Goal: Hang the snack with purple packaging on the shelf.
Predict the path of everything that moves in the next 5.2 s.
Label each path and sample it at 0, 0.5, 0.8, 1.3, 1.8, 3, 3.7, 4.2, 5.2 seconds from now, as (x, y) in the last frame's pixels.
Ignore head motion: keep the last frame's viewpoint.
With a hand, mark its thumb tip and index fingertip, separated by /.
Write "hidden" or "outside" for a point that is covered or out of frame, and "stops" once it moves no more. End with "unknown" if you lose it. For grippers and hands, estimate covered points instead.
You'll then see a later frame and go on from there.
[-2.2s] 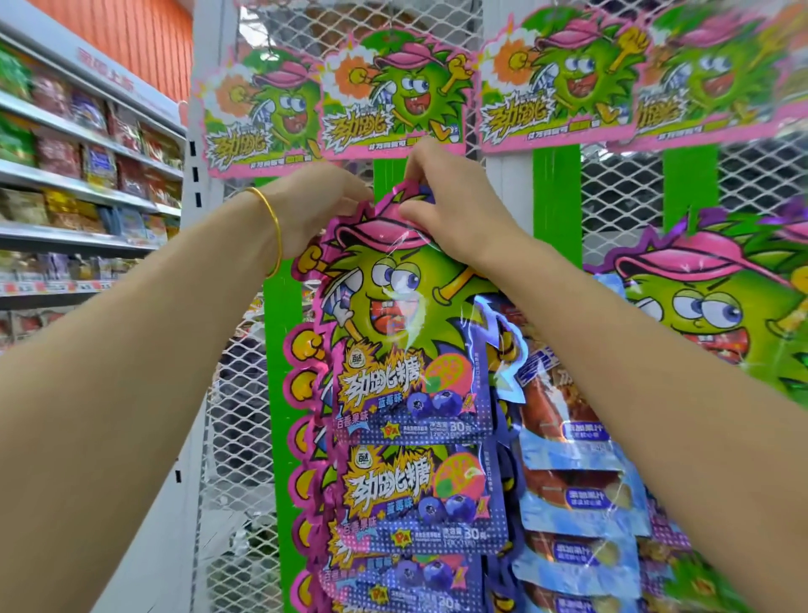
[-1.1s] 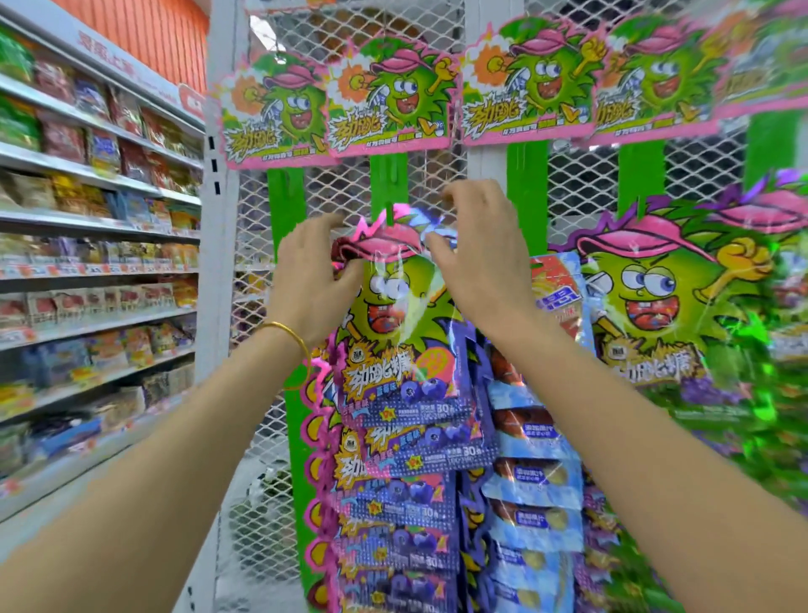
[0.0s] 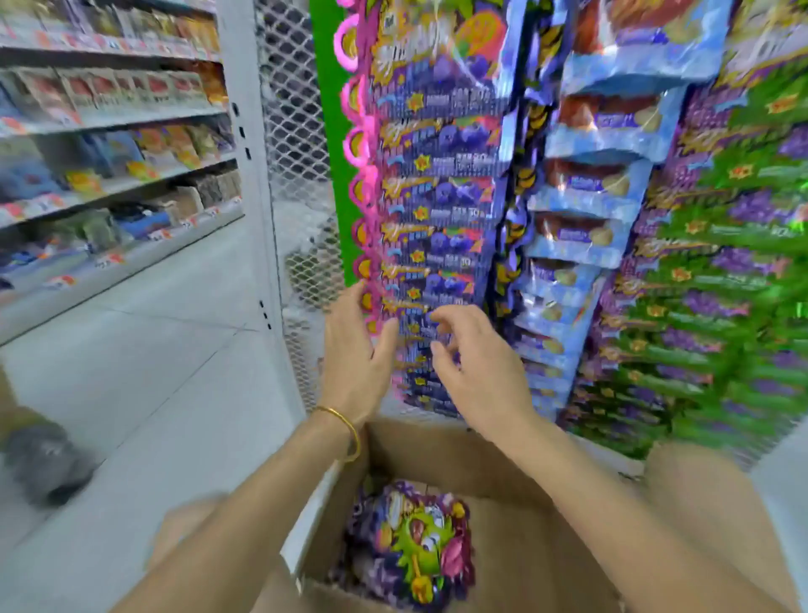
purple popping candy packet with green cartoon: (423, 537) (423, 537) (408, 530) (437, 519) (434, 484) outside outside outside outside
left hand: (399, 314)/(367, 278) (349, 479)/(342, 453) (339, 487)/(335, 462) (380, 564)/(396, 494) (407, 455)/(400, 445) outside outside outside outside
right hand: (433, 337)/(430, 310) (401, 558)/(411, 509) (370, 566)/(380, 502) (476, 503)/(468, 503) (512, 443)/(498, 454) outside outside outside outside

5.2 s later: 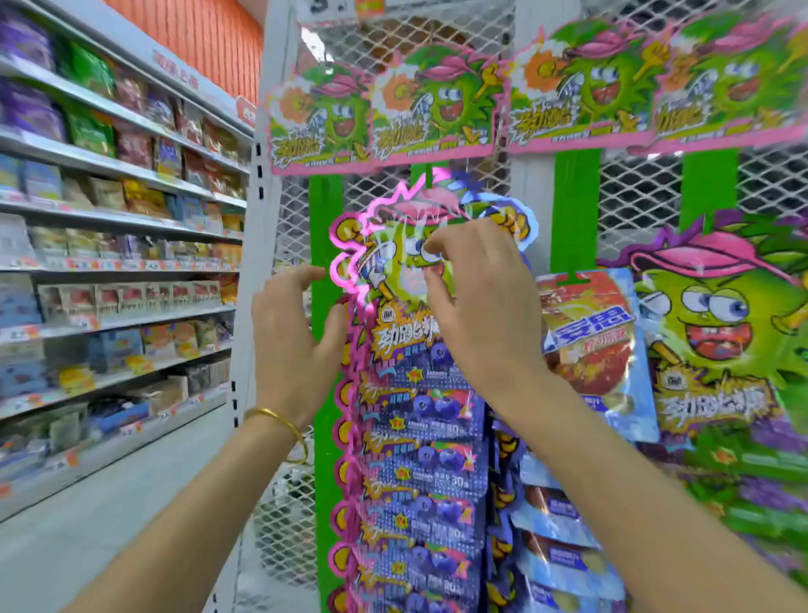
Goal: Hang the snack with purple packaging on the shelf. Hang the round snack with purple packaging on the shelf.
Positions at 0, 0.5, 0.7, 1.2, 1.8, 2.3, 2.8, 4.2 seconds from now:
green plastic hanging strip: (326, 404) (326, 404) (326, 404) (326, 404) (326, 404) (326, 404) (326, 404) (304, 462)
left hand: (339, 303)/(324, 273) outside outside outside outside outside outside outside
right hand: (435, 271)/(437, 246) outside outside outside outside outside outside outside

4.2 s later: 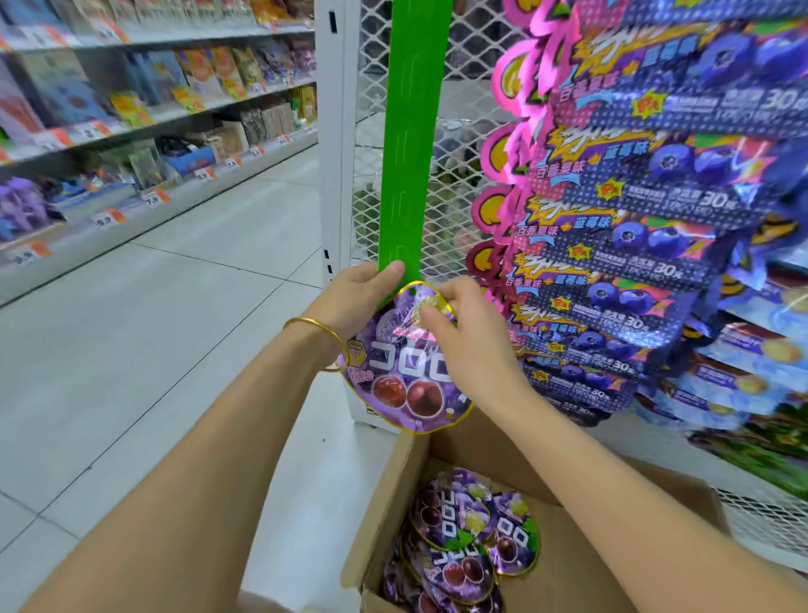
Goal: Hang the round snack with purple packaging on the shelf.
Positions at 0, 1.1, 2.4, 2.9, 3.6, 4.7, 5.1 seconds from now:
round purple grape gummy pouch: (407, 363) (412, 372) (438, 318) stops
round purple grape gummy pouch: (452, 508) (452, 508) (452, 508) (442, 496) (460, 449) (436, 331) (409, 313)
green plastic hanging strip: (412, 139) (432, 156) (449, 278) (449, 278) (449, 278) (453, 142) (439, 133)
left hand: (404, 263)/(407, 289) (420, 267)/(418, 283) (418, 461)/(425, 451) (403, 451)/(410, 443) (447, 439)/(453, 396) (425, 216)/(434, 232) (411, 220)/(408, 249)
right hand: (419, 301)/(426, 297) (429, 302)/(443, 326) (474, 528)/(489, 515) (476, 532)/(481, 527) (472, 432)/(477, 434) (462, 289)/(457, 266) (442, 266)/(430, 237)

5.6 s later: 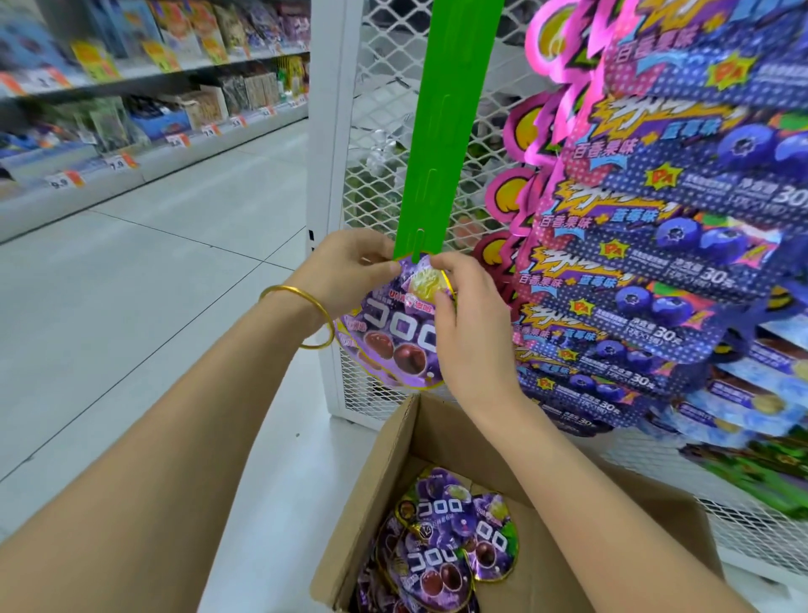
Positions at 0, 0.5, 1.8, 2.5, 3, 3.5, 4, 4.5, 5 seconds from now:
round purple grape gummy pouch: (400, 322) (449, 344) stops
round purple grape gummy pouch: (436, 503) (436, 503) (442, 481) (473, 329) (483, 312) (427, 280) (401, 282) (408, 291) (441, 274)
green plastic hanging strip: (448, 126) (464, 146) (464, 146) (464, 146) (500, 82) (474, 44) (447, 46) (489, 156) (489, 156)
left hand: (402, 264)/(406, 269) (370, 296)/(355, 270) (426, 448)/(415, 412) (441, 217)/(443, 213) (474, 157)/(471, 165) (441, 152)/(443, 174) (409, 145)/(403, 173) (392, 231)/(399, 211) (377, 382)/(369, 365)
right hand: (439, 290)/(430, 254) (480, 405)/(457, 366) (475, 496)/(473, 488) (516, 307)/(496, 285) (529, 273)/(498, 249) (485, 248)/(451, 180) (459, 248)/(423, 164) (464, 292)/(432, 213) (504, 470)/(466, 419)

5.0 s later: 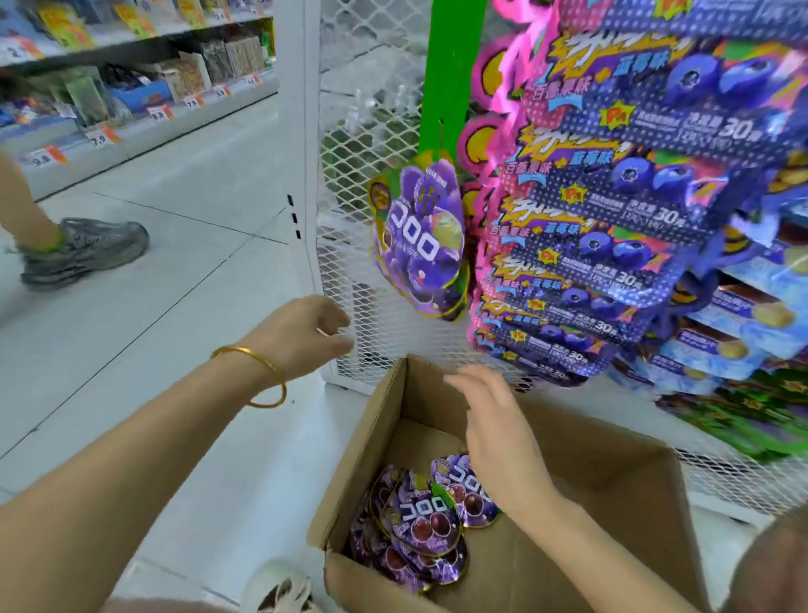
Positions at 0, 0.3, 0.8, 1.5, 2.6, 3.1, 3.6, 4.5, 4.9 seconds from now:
round purple grape gummy pouch: (462, 489) (462, 489) (465, 473) (466, 427) (414, 155) (407, 162) (417, 160) (408, 179) (401, 197)
green plastic hanging strip: (451, 76) (451, 76) (451, 76) (451, 76) outside outside outside outside outside
left hand: (356, 340)/(350, 324) (422, 434)/(428, 420) (416, 423)/(420, 416) (448, 361)/(440, 355) outside/(450, 41) outside/(395, 43) outside/(418, 60) outside/(388, 52) (397, 139)/(406, 129)
right hand: (481, 420)/(445, 375) (492, 492)/(483, 467) (481, 492)/(504, 494) (468, 398)/(487, 413) (473, 133)/(439, 28) (470, 133)/(436, 37) (483, 121)/(448, 20) (460, 122)/(441, 31) (453, 174)/(431, 71)

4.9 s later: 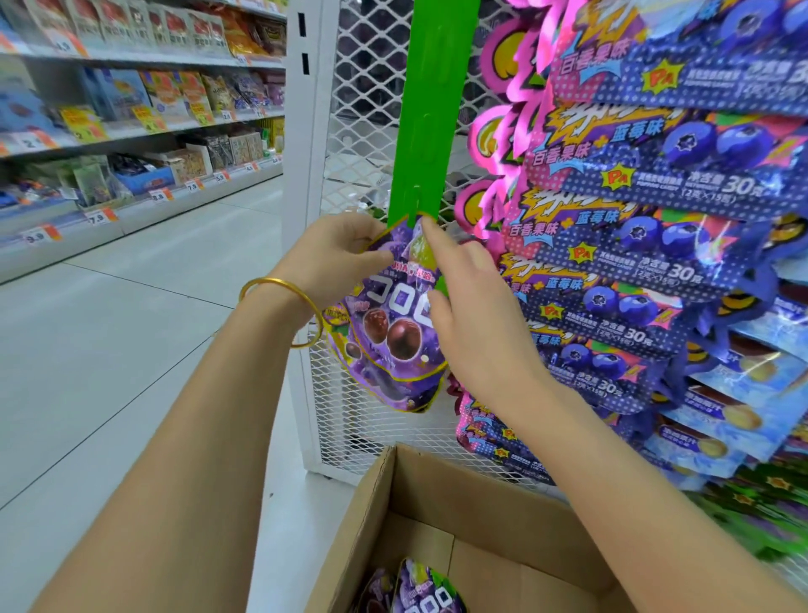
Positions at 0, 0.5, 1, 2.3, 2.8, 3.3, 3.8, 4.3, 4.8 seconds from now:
round purple grape gummy pouch: (394, 303) (394, 322) stops
round purple grape gummy pouch: (425, 591) (425, 591) outside (429, 509) (453, 328) (444, 226) (429, 220) (412, 248) (412, 238)
green plastic hanging strip: (432, 107) (432, 107) (432, 107) (432, 107) (432, 107) (462, 10) outside (458, 56) (458, 56)
left hand: (391, 255)/(399, 246) (332, 284)/(312, 243) (376, 538)/(385, 505) (421, 485)/(402, 475) (405, 221)/(396, 198) (427, 104)/(434, 124) (426, 100)/(437, 129) (412, 184)/(412, 174) (373, 241)/(353, 185)
right hand: (442, 289)/(421, 208) (445, 405)/(418, 347) (448, 607)/(446, 575) (472, 516)/(475, 493) (454, 287)/(464, 228) (475, 187)/(452, 146) (469, 170)/(444, 104) (458, 227)/(440, 182) (460, 348)/(441, 300)

